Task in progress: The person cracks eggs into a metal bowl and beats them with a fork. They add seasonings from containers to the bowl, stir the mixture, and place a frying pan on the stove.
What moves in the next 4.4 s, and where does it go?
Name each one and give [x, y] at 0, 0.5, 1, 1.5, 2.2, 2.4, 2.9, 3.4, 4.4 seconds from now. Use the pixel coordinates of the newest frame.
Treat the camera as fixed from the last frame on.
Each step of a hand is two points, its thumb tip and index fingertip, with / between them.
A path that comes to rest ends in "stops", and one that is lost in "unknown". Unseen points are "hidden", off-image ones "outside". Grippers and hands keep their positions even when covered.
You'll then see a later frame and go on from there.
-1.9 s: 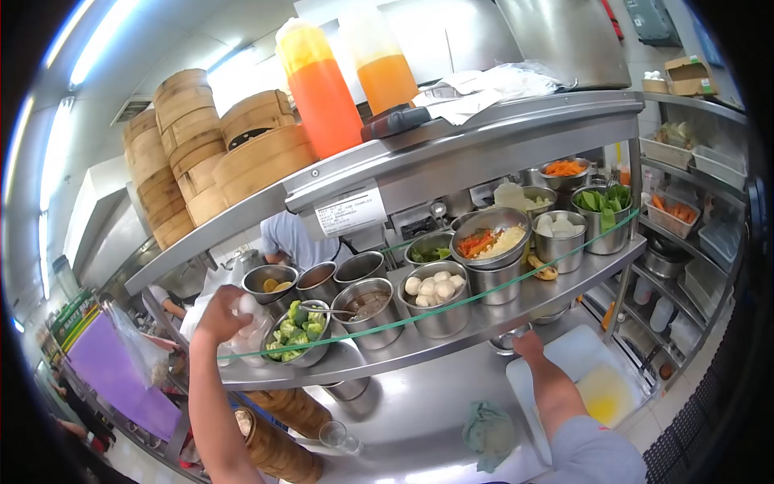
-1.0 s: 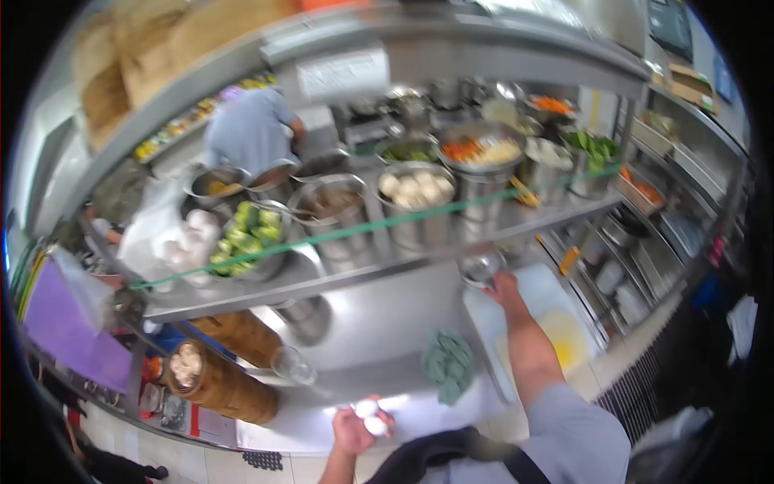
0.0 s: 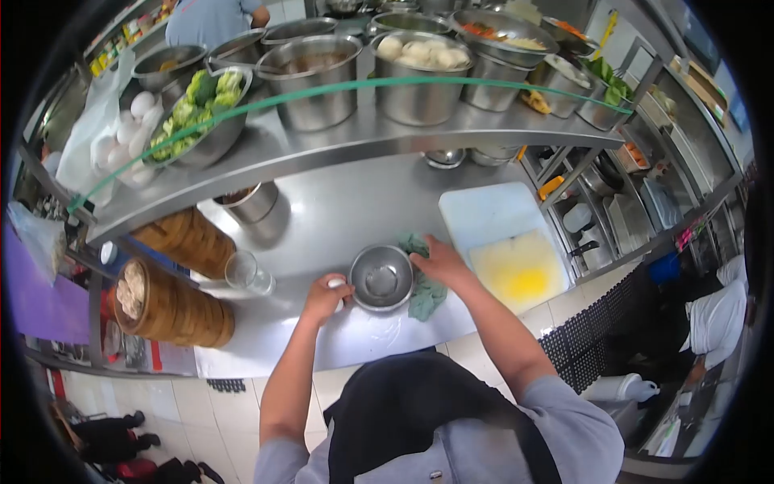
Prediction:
small steel mixing bowl: [381, 278] [376, 278] [375, 281] [378, 281] [348, 288] [348, 288] [358, 293] [364, 272] [364, 272]
green cloth: [424, 281] [406, 253] [358, 269] [368, 266] [383, 332] [395, 327] [437, 311] stops
white egg: [335, 284] [336, 285] [334, 286] [342, 283] [316, 264] [319, 262] [308, 292] [341, 301] [412, 182]
white egg: [337, 304] hidden hidden hidden hidden hidden [321, 313] [341, 329] hidden
left hand: [352, 286]/[349, 284] [350, 291]/[346, 285] [348, 295]/[341, 284] [346, 290]/[336, 276] [326, 271]/[318, 263] [328, 268]/[318, 261] [316, 280]/[323, 280] [328, 277]/[360, 290] [364, 314]/[363, 309]
right hand: [417, 259]/[422, 245] [421, 257]/[418, 244] [364, 295]/[359, 280] [366, 289]/[365, 275] [381, 355]/[381, 346] [387, 338]/[389, 330] [374, 290]/[387, 265] [337, 321]/[333, 291] [396, 194]/[423, 159]

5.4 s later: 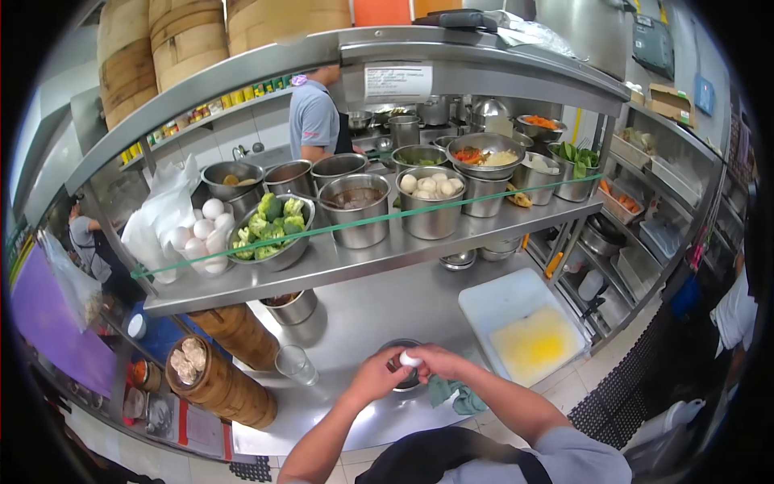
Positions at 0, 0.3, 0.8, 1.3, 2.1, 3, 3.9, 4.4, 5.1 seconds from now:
white egg: [410, 358] [407, 361] [406, 355] [406, 354] [406, 354] [405, 352] [395, 348] [392, 353] [548, 274]
white egg: hidden hidden hidden hidden [398, 380] [399, 379] hidden hidden [454, 401]
left hand: [409, 369]/[404, 351] [408, 368]/[403, 361] [406, 363]/[408, 364] [405, 359]/[408, 361] [399, 361]/[405, 359] [396, 359]/[404, 354] [389, 361]/[389, 344] [386, 360]/[381, 347] [462, 382]/[462, 378]
right hand: [410, 347]/[402, 360] [404, 353]/[411, 365] [400, 354]/[413, 357] [400, 350]/[412, 351] [397, 351]/[413, 357] [398, 349]/[413, 356] [391, 342]/[402, 346] [392, 339]/[384, 353] [556, 261]/[546, 271]

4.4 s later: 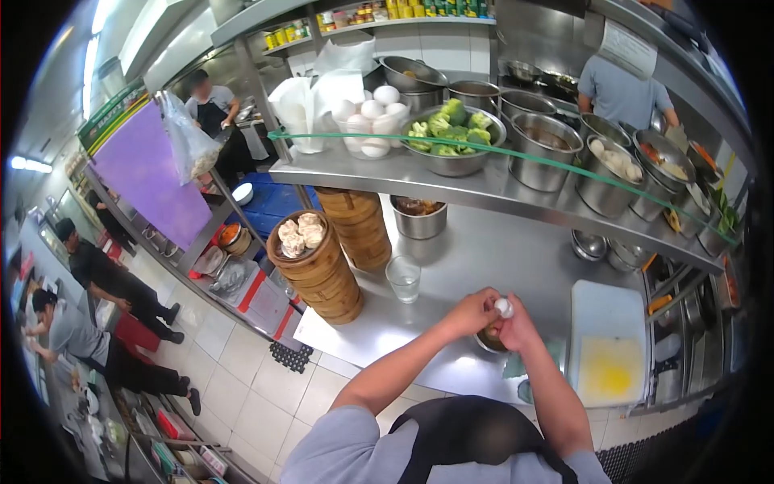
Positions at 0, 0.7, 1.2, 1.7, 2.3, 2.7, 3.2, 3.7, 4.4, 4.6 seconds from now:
white egg: [503, 307] [663, 307] hidden hidden hidden hidden hidden hidden hidden hidden
white egg: hidden [527, 382] [531, 379] [591, 328] [614, 273] [521, 317] [522, 308] [523, 306] [521, 310] [555, 327]
left hand: [496, 311]/[497, 297] [543, 368]/[544, 364] [539, 367]/[539, 365] [592, 318]/[592, 312] [550, 323]/[550, 308] [522, 327]/[522, 310] [514, 313]/[518, 300] [505, 309]/[517, 296] [514, 313]/[515, 299] [551, 334]/[552, 315]
right hand: [509, 293]/[495, 303] [674, 298]/[663, 304] [702, 337]/[701, 339] [587, 337]/[599, 313] [618, 274]/[610, 269] [526, 308]/[512, 320] [515, 307]/[521, 317] [517, 307]/[525, 313] [525, 298]/[513, 312] [562, 315]/[552, 325]

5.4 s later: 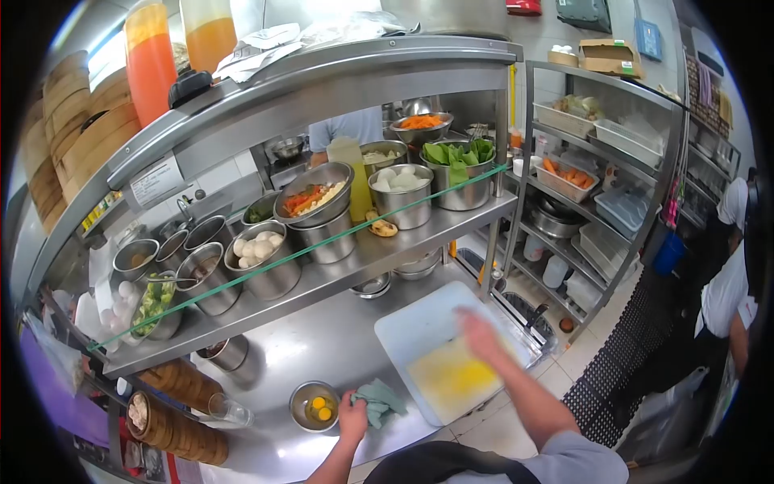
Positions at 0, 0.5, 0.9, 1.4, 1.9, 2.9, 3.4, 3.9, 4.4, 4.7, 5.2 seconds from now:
green cloth: [379, 401] [381, 419] [360, 368] [369, 429] [287, 438] stops
metal fork: hidden hidden hidden hidden hidden hidden [434, 135] [398, 376] [328, 410] [342, 413] [326, 398]
left hand: [366, 398]/[365, 391] [383, 404]/[384, 405] [372, 363]/[363, 355] [382, 446]/[371, 427] [285, 442]/[272, 434] [298, 430]/[285, 424] [295, 432]/[283, 425] [277, 418]/[265, 407] [312, 402]/[321, 403] [317, 407]/[327, 408] [301, 425]/[303, 428]
right hand: [461, 319]/[459, 310] [391, 425]/[385, 420] [411, 422]/[410, 419] [383, 446]/[380, 441] [417, 391]/[413, 385] [465, 120]/[467, 112] [448, 117]/[451, 112] [440, 352]/[444, 350] [344, 421]/[349, 417] [353, 415]/[359, 428] [333, 399]/[342, 403]

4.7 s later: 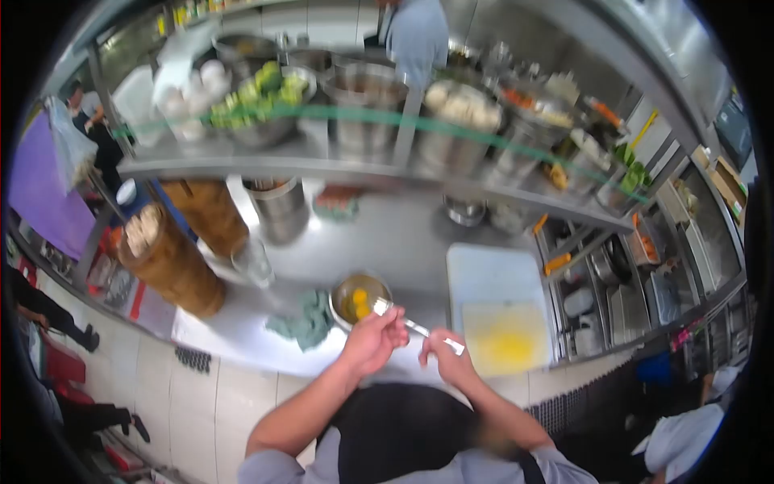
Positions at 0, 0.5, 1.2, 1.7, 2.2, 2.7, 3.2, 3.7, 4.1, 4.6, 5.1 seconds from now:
small steel mixing bowl: [360, 300] [361, 299] [364, 298] [365, 298] [366, 296] [370, 293] [375, 294] [392, 296] [393, 297] [397, 294] [402, 294]
metal fork: [417, 328] [386, 300] [393, 297] [395, 297] [399, 295] [403, 292] [407, 302] [422, 306] [423, 302] [425, 306] [427, 308]
left hand: [390, 309]/[400, 314] [340, 316]/[338, 320] [341, 307]/[338, 312] [343, 308]/[339, 313] [345, 306]/[341, 311] [349, 305]/[346, 310] [358, 304]/[353, 308] [372, 308]/[367, 307] [376, 312]/[371, 313] [380, 308]/[375, 310] [385, 306]/[382, 310]
right hand: [432, 336]/[427, 352] [396, 305]/[400, 313] [407, 298]/[405, 309] [408, 298]/[405, 308] [409, 294]/[406, 301] [411, 296]/[410, 303] [413, 300]/[411, 306] [439, 306]/[442, 306] [430, 310]/[441, 311] [432, 317]/[441, 324] [437, 315]/[446, 327]

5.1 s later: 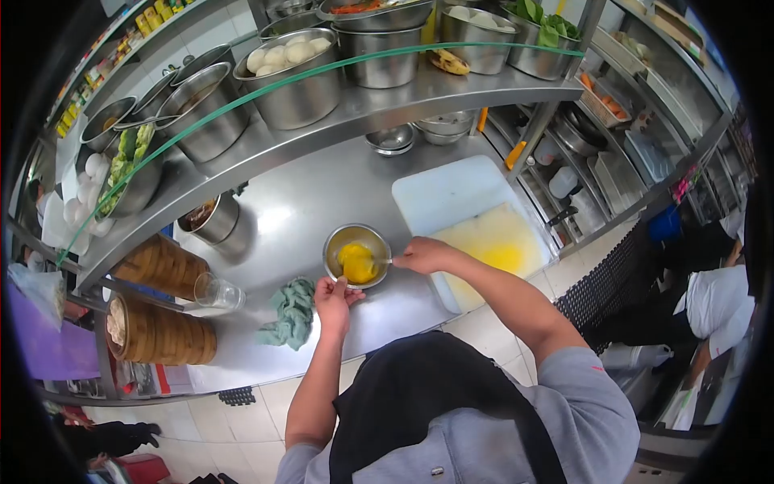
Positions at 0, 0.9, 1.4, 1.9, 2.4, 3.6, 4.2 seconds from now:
metal fork: [385, 260] [391, 268] [384, 266] [396, 270] [383, 281] [381, 274] [384, 270]
right hand: [397, 264]/[414, 270] [396, 269]/[415, 274] [397, 269]/[416, 273] [402, 280]/[420, 275] [396, 285]/[417, 282] [391, 289]/[418, 282] [399, 282]/[415, 273]

